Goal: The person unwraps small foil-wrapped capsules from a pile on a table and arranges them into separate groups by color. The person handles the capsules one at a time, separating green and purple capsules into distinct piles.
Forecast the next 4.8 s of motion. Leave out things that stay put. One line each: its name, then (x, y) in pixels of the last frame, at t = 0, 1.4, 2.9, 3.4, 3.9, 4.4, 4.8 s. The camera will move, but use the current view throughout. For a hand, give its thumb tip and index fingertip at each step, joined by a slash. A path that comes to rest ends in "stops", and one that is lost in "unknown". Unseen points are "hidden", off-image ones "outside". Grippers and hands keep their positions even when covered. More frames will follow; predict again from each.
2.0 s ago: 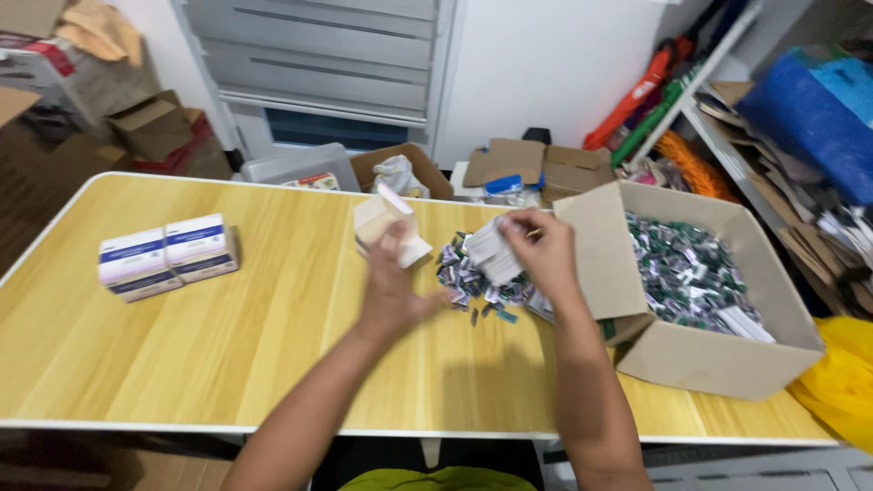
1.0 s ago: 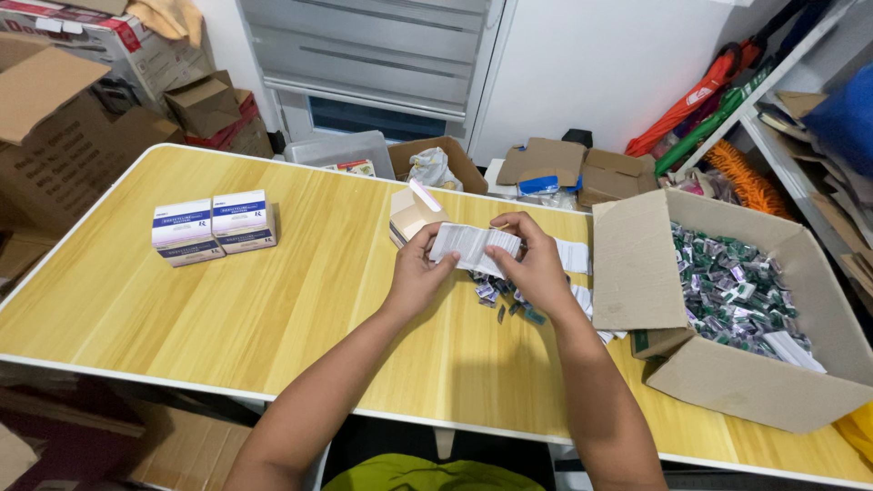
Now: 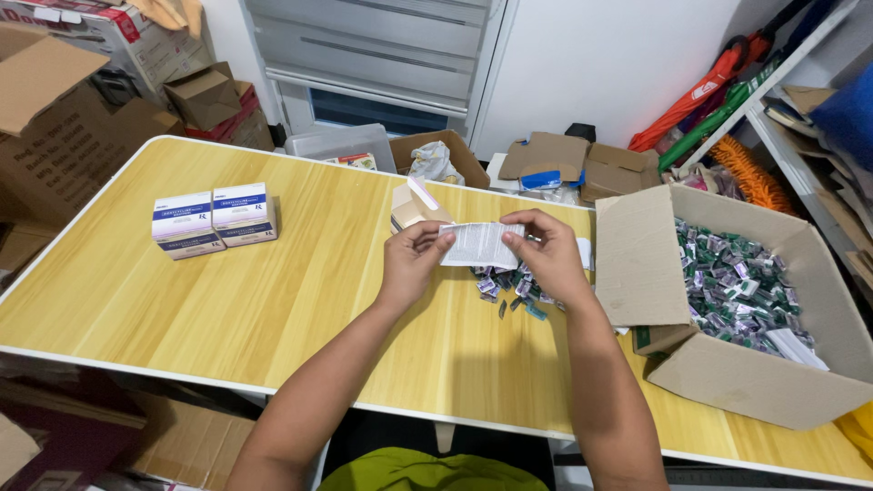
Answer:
white folded paper leaflet: (480, 245) (488, 254) (459, 268) (470, 258) (467, 249) stops
left hand: (449, 236)/(450, 230) (455, 237)/(444, 209) (439, 229)/(434, 230) (453, 236)/(455, 231) stops
right hand: (505, 237)/(503, 224) (521, 236)/(522, 233) (461, 263)/(457, 251) (478, 248)/(475, 242) (476, 250)/(478, 233) (488, 262)/(475, 238) (494, 258)/(468, 250)

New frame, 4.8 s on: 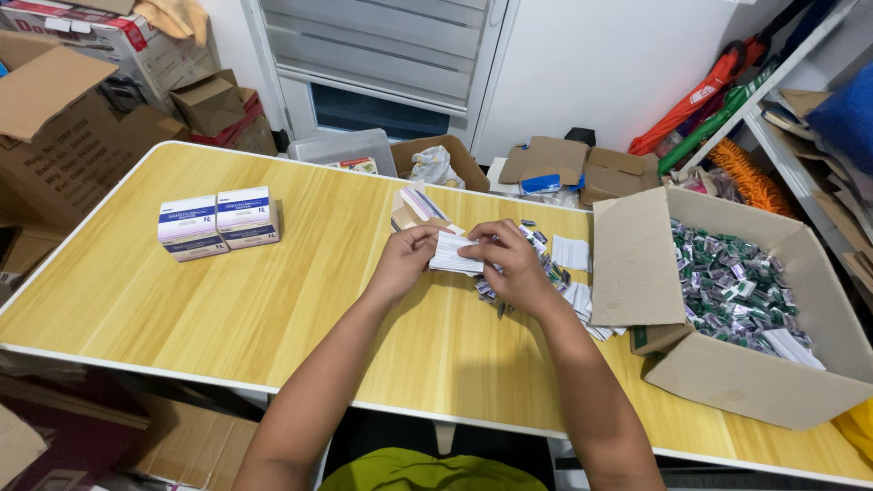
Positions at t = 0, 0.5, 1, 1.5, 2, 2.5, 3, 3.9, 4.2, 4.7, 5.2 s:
white folded paper leaflet: (456, 254) (459, 249) (457, 263) (468, 257) (400, 259) (430, 210) (424, 221) hidden hidden hidden hidden
small open white medicine carton: (417, 213) (417, 213) (417, 213) (417, 213) (421, 218) (427, 219) (436, 222) (415, 210) (408, 222) stops
left hand: (436, 237)/(449, 235) (444, 236)/(450, 231) (451, 240)/(448, 244) (428, 226)/(429, 220) (419, 235)/(407, 199) (415, 251)/(399, 198) (420, 253)/(409, 200) (449, 248)/(418, 210) (485, 285)/(480, 247) (493, 251)/(487, 233) (481, 261)/(479, 243)
right hand: (489, 262)/(463, 254) (477, 246)/(475, 228) (462, 250)/(464, 256) (489, 243)/(486, 246) (418, 238)/(414, 243) (443, 211)/(447, 208) (425, 228)/(435, 218) (547, 237)/(541, 230) (509, 247)/(514, 224) (490, 285)/(487, 255) (498, 267)/(504, 255)

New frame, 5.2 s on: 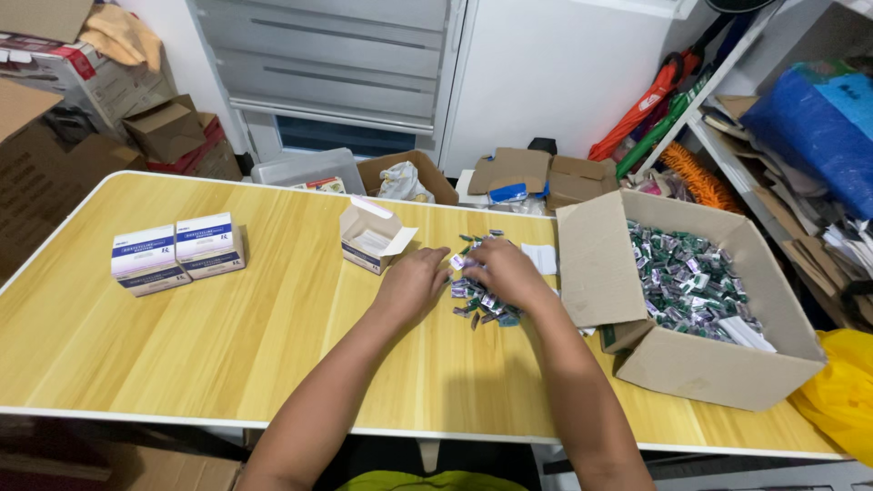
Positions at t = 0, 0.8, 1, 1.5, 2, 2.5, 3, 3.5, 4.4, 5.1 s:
green capsule in foil: hidden (426, 295) (422, 294) (369, 292) (305, 289) stops
green capsule in foil: hidden hidden (422, 269) (373, 279) (313, 291) stops
purple foil capsule packet: hidden hidden hidden hidden hidden (454, 262) (433, 294) (411, 296) (374, 301) (374, 301)
narrow purple foil capsule: hidden hidden hidden hidden hidden (432, 304) (432, 304) (426, 302) (382, 308) (382, 308)
left hand: (447, 272)/(444, 254) (423, 312)/(430, 279) (419, 311)/(427, 296) (343, 271)/(345, 272) (422, 308)/(420, 289) (404, 283)/(401, 287) (395, 281)/(393, 281) (375, 273)/(374, 273) (358, 273)/(363, 263) (431, 299)/(428, 294)
right hand: (465, 276)/(470, 264) (454, 284)/(450, 281) (460, 289)/(457, 283) (425, 287)/(419, 271) (466, 271)/(461, 266) (468, 265)/(456, 258) (432, 315)/(429, 291) (430, 310)/(425, 301) (448, 273)/(445, 268) (481, 312)/(469, 298)

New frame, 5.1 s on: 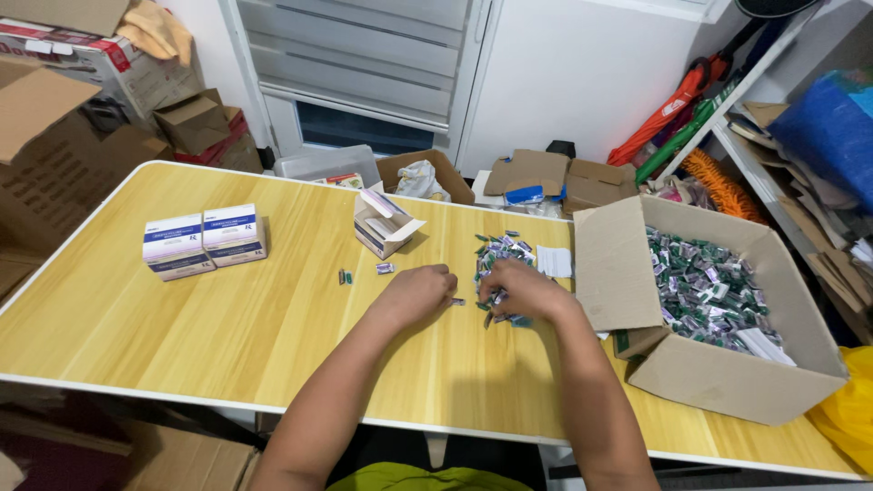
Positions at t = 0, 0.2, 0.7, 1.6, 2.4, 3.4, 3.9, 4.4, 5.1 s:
purple-printed foil capsule packet: (385, 269) (385, 269) (385, 269) (385, 269) (385, 269) (390, 268) (371, 267) (354, 266) (354, 266)
purple foil capsule packet: (390, 298) (390, 298) (390, 298) (390, 298) (390, 298) (390, 298) (390, 298) (394, 297) (371, 299)
narrow purple foil capsule: (398, 305) (398, 305) (398, 305) (398, 305) (398, 305) (398, 305) (398, 305) (399, 304) (379, 301)
green foil capsule packet: hidden hidden hidden (464, 297) (442, 278) stops
left hand: (447, 299)/(443, 294) (445, 300)/(444, 295) (393, 265)/(401, 262) (438, 284)/(437, 282) (384, 266)/(385, 263) (387, 266)/(388, 265) (360, 263)/(360, 263) (393, 312)/(386, 293) (303, 298)/(304, 288)
right hand: (496, 314)/(485, 299) (474, 325)/(475, 312) (447, 300)/(452, 293) (473, 310)/(471, 295) (453, 310)/(450, 307) (460, 296)/(460, 293) (459, 298)/(460, 294) (460, 296)/(460, 293) (448, 283)/(446, 260)

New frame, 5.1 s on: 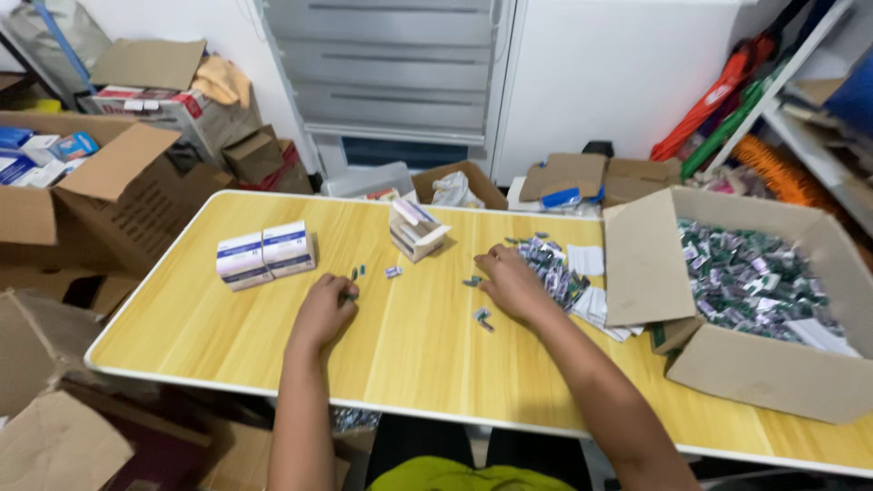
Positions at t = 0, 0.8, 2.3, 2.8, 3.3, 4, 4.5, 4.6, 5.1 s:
green capsule in foil: (355, 273) (320, 303) hidden (346, 303) (335, 281) stops
purple foil capsule packet: (408, 303) (383, 304) stops
narrow purple foil capsule: (416, 305) (393, 301) stops
green foil capsule packet: (473, 280) hidden (414, 280) stops
left hand: (347, 304)/(348, 295) (351, 306)/(353, 289) (349, 286)/(352, 279) (340, 294)/(340, 276) (335, 284)/(334, 280) (378, 284)/(381, 277) (316, 295)/(318, 287) (320, 292)/(323, 285) (351, 292)/(355, 286)
right hand: (481, 285)/(478, 263) (431, 303)/(427, 286) (420, 285)/(420, 277) stops

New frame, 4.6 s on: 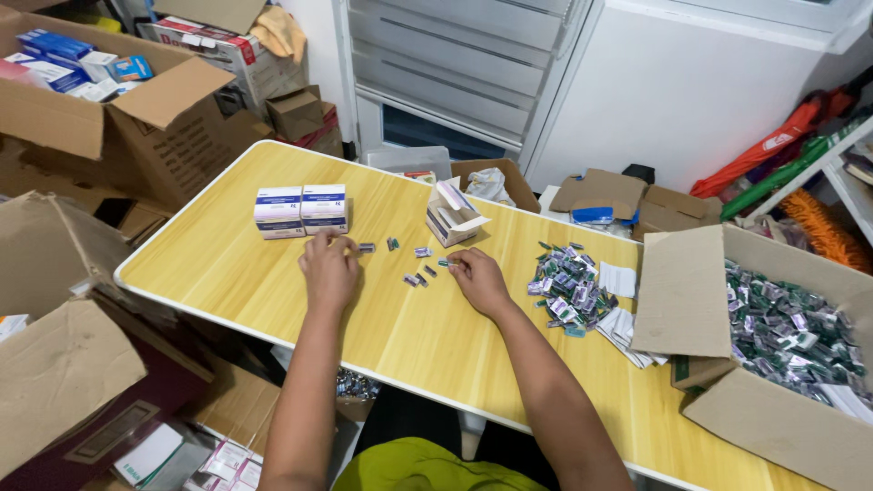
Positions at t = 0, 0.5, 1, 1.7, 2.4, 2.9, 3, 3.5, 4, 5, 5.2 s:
purple-printed foil capsule packet: (423, 252) (423, 252) (423, 252) (434, 258) (445, 264) (438, 264) (437, 263) stops
purple foil capsule packet: (411, 280) (411, 280) hidden hidden (370, 270) (361, 273) (359, 273) (351, 276) (352, 271) (365, 267) (368, 264)
green foil capsule packet: (445, 262) (444, 262) (445, 260) (426, 262) (407, 265) hidden hidden hidden hidden hidden hidden
left hand: (351, 256)/(355, 250) (382, 262)/(386, 257) (392, 274)/(392, 272) (369, 270)/(370, 270) (366, 268)/(367, 268) (366, 268)/(366, 267) (363, 266)/(364, 265) (343, 253)/(342, 250) (352, 272)/(350, 258) (362, 271)/(360, 254) (369, 269)/(366, 253)
right hand: (451, 269)/(450, 259) (450, 269)/(449, 260) (450, 263)/(449, 255) (400, 262)/(400, 256) (454, 259)/(453, 253) (410, 274)/(405, 266) (412, 272)/(412, 268) (437, 258)/(437, 253) (439, 262)/(440, 258) stops

